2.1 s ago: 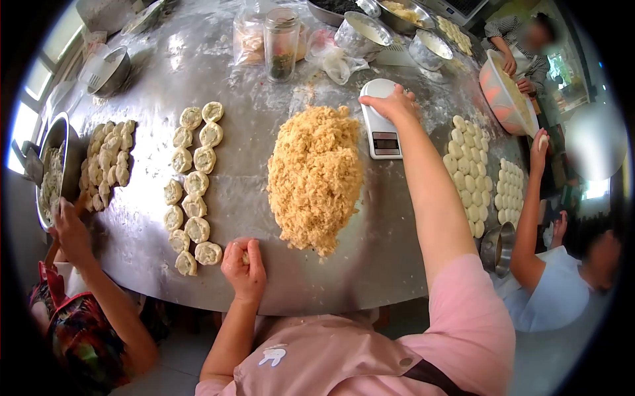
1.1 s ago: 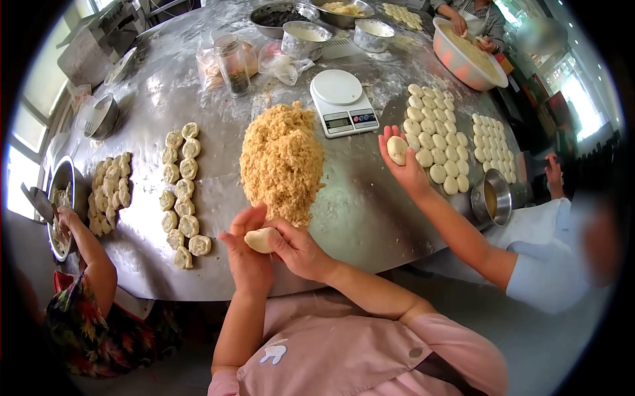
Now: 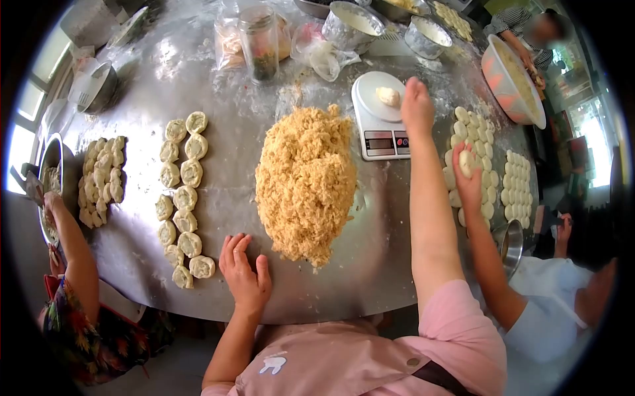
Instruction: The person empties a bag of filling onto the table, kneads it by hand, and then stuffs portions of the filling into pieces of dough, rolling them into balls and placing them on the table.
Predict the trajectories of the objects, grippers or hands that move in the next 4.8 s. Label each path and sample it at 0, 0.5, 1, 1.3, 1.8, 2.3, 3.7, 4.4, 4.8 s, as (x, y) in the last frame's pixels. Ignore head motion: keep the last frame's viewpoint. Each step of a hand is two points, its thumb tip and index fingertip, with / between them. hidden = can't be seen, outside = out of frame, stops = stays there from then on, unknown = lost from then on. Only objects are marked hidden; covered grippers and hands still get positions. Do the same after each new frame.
white digital kitchen scale: (382, 115) (382, 115) (382, 115) (382, 115) (377, 91) stops
stuffed white dough ball: (388, 96) (388, 96) (399, 104) (414, 169) (390, 122) (423, 184) (420, 140) stops
round stuffed dough piece: (183, 277) (183, 277) (183, 277) (183, 277) (183, 277) (183, 277) (183, 277) (215, 304) (290, 285)
left hand: (259, 256)/(247, 239) (260, 257)/(246, 240) (261, 258)/(247, 242) (264, 259)/(250, 244) (264, 256)/(253, 246) (265, 258)/(258, 251) (196, 292)/(167, 290) (210, 302)/(209, 292) (293, 280)/(299, 270)
right hand: (409, 78)/(409, 83) (416, 81)/(412, 84) (402, 98)/(398, 99) (427, 159)/(413, 161) (400, 112)/(388, 115) (423, 170)/(425, 173) (377, 230)/(386, 216) (321, 275)/(328, 257) (325, 268)/(325, 259)

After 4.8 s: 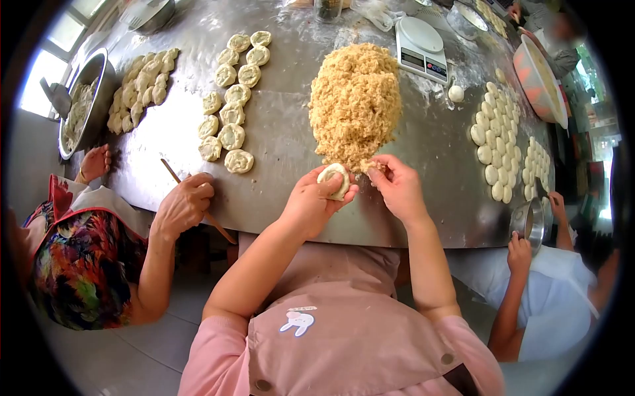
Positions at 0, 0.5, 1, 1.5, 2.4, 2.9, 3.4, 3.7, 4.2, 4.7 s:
round stuffed dough piece: (333, 181) (333, 176) (319, 173) (329, 188) (323, 179) (348, 163) (315, 168) (317, 176) (332, 184) (335, 183)
pinch of golden filling: (369, 166) (347, 180) hidden hidden hidden hidden hidden hidden hidden hidden
left hand: (340, 173)/(345, 168) (336, 169)/(342, 161) (319, 162)/(329, 152) (338, 181)/(343, 165) (313, 197)/(343, 148) (316, 159)/(346, 152) (258, 138)/(299, 149) (279, 164)/(308, 142) (276, 157)/(316, 152) (301, 179)/(328, 165)
right hand: (369, 172)/(370, 165) (343, 185)/(348, 164) (357, 172)/(367, 146) (325, 194)/(327, 170) (337, 160)/(316, 165) (329, 140)/(367, 111) (315, 179)/(326, 144) (320, 178)/(311, 165) (330, 175)/(316, 168) (326, 176)/(308, 175)

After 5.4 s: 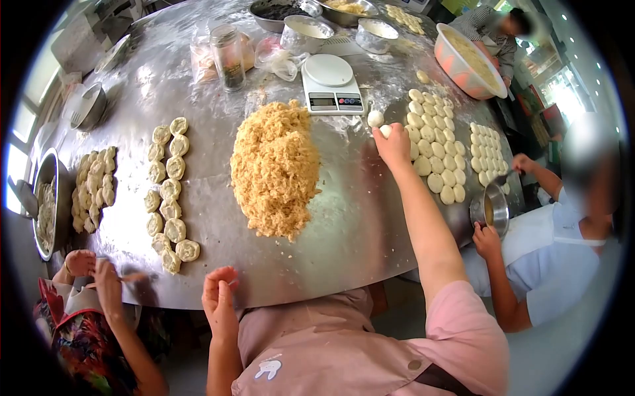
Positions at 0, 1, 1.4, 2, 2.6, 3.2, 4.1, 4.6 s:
round stuffed dough piece: hidden (152, 269) (157, 270) (237, 270) (260, 239) (248, 245) (253, 248) (245, 264)
pinch of golden filling: hidden hidden (282, 227) (299, 225) (271, 241) hidden hidden hidden
left hand: (223, 280)/(226, 271) (174, 282)/(154, 277) (163, 266)/(153, 271) (237, 261)/(242, 249) (260, 232)/(268, 221) (243, 235)/(251, 223) (255, 244)/(265, 223) (240, 271)/(250, 229)
right hand: (375, 129)/(390, 128) (347, 196)/(356, 183) (280, 238)/(281, 218) (296, 227)/(298, 216) (269, 245)/(262, 232) (271, 242)/(274, 212) (255, 242)/(248, 230) (252, 245)/(240, 240)

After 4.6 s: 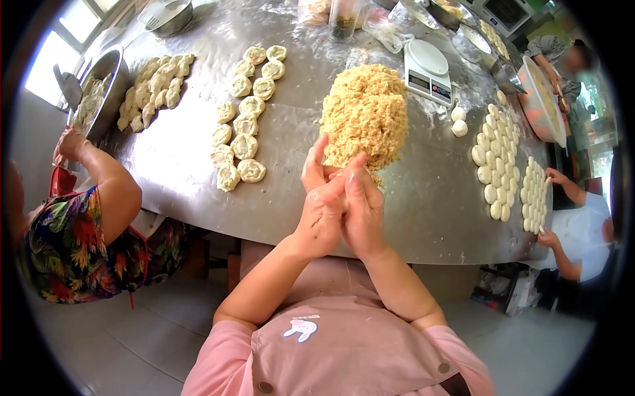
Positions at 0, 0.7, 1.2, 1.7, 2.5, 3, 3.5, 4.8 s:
round stuffed dough piece: (342, 190) (362, 195) (348, 196) (343, 219) (329, 197) (346, 195) (467, 145) (461, 141)
round stuffed dough piece: hidden hidden hidden hidden (245, 194) (245, 194) (245, 194) (333, 206)
left hand: (342, 193)/(355, 159) (371, 256)/(374, 186) (352, 210)/(352, 196) (356, 221)/(350, 223) (287, 176)/(319, 154) (328, 183)/(349, 197) (237, 211)/(212, 200) (337, 190)/(353, 187)
right hand: (355, 174)/(334, 169) (356, 159)/(373, 131) (345, 199)/(353, 159) (378, 175)/(382, 174) (341, 195)/(332, 189) (350, 204)/(332, 188) (461, 138)/(471, 147) (347, 203)/(346, 183)

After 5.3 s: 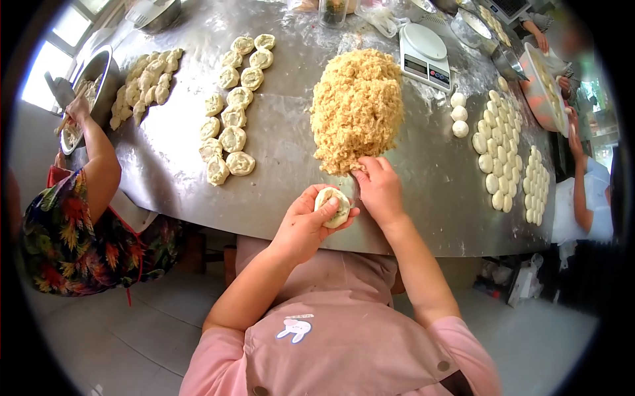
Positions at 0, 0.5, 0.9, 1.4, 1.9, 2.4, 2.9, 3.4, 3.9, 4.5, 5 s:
round stuffed dough piece: (332, 207) (342, 179) (344, 174) (336, 173) (342, 181) (339, 182) (340, 181) (348, 187) (340, 196) (326, 201) (325, 241)
left hand: (336, 196)/(339, 183) (340, 162)/(346, 156) (348, 172)/(349, 156) (333, 163)/(341, 150) (341, 173)/(352, 157) (348, 181)/(357, 160) (337, 174)/(350, 168) (363, 229)/(344, 146) (357, 242)/(372, 191) (343, 217)/(343, 201) (338, 259)/(329, 259)
right hand: (356, 171)/(361, 159) (371, 171)/(372, 158) (367, 173)/(368, 157) (344, 177)/(344, 161) (322, 206)/(345, 151) (343, 174)/(341, 169) (356, 176)/(346, 141) (329, 180)/(349, 141) (325, 190)/(344, 142) (327, 216)/(331, 190) (336, 244)/(337, 244)

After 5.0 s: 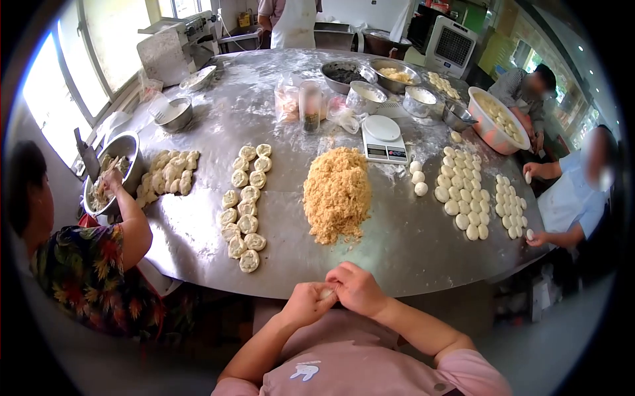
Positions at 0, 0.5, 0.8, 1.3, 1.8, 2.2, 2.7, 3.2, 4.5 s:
round stuffed dough piece: (326, 293) (296, 314) (298, 313) (294, 305) (296, 275) (310, 257) (320, 251) (314, 255) (332, 282)
left hand: (337, 298)/(330, 301) (281, 280)/(291, 311) (276, 281)/(291, 307) (285, 289)/(297, 284) (269, 249)/(291, 268) (313, 247)/(323, 244) (320, 238)/(331, 235) (320, 240)/(327, 233) (316, 274)/(318, 254)
right hand: (331, 281)/(332, 279) (344, 254)/(342, 253) (333, 260)/(338, 257) (331, 260)/(336, 256) (313, 269)/(309, 259) (322, 252)/(309, 253) (330, 241)/(314, 247) (329, 244)/(312, 247) (345, 263)/(322, 272)

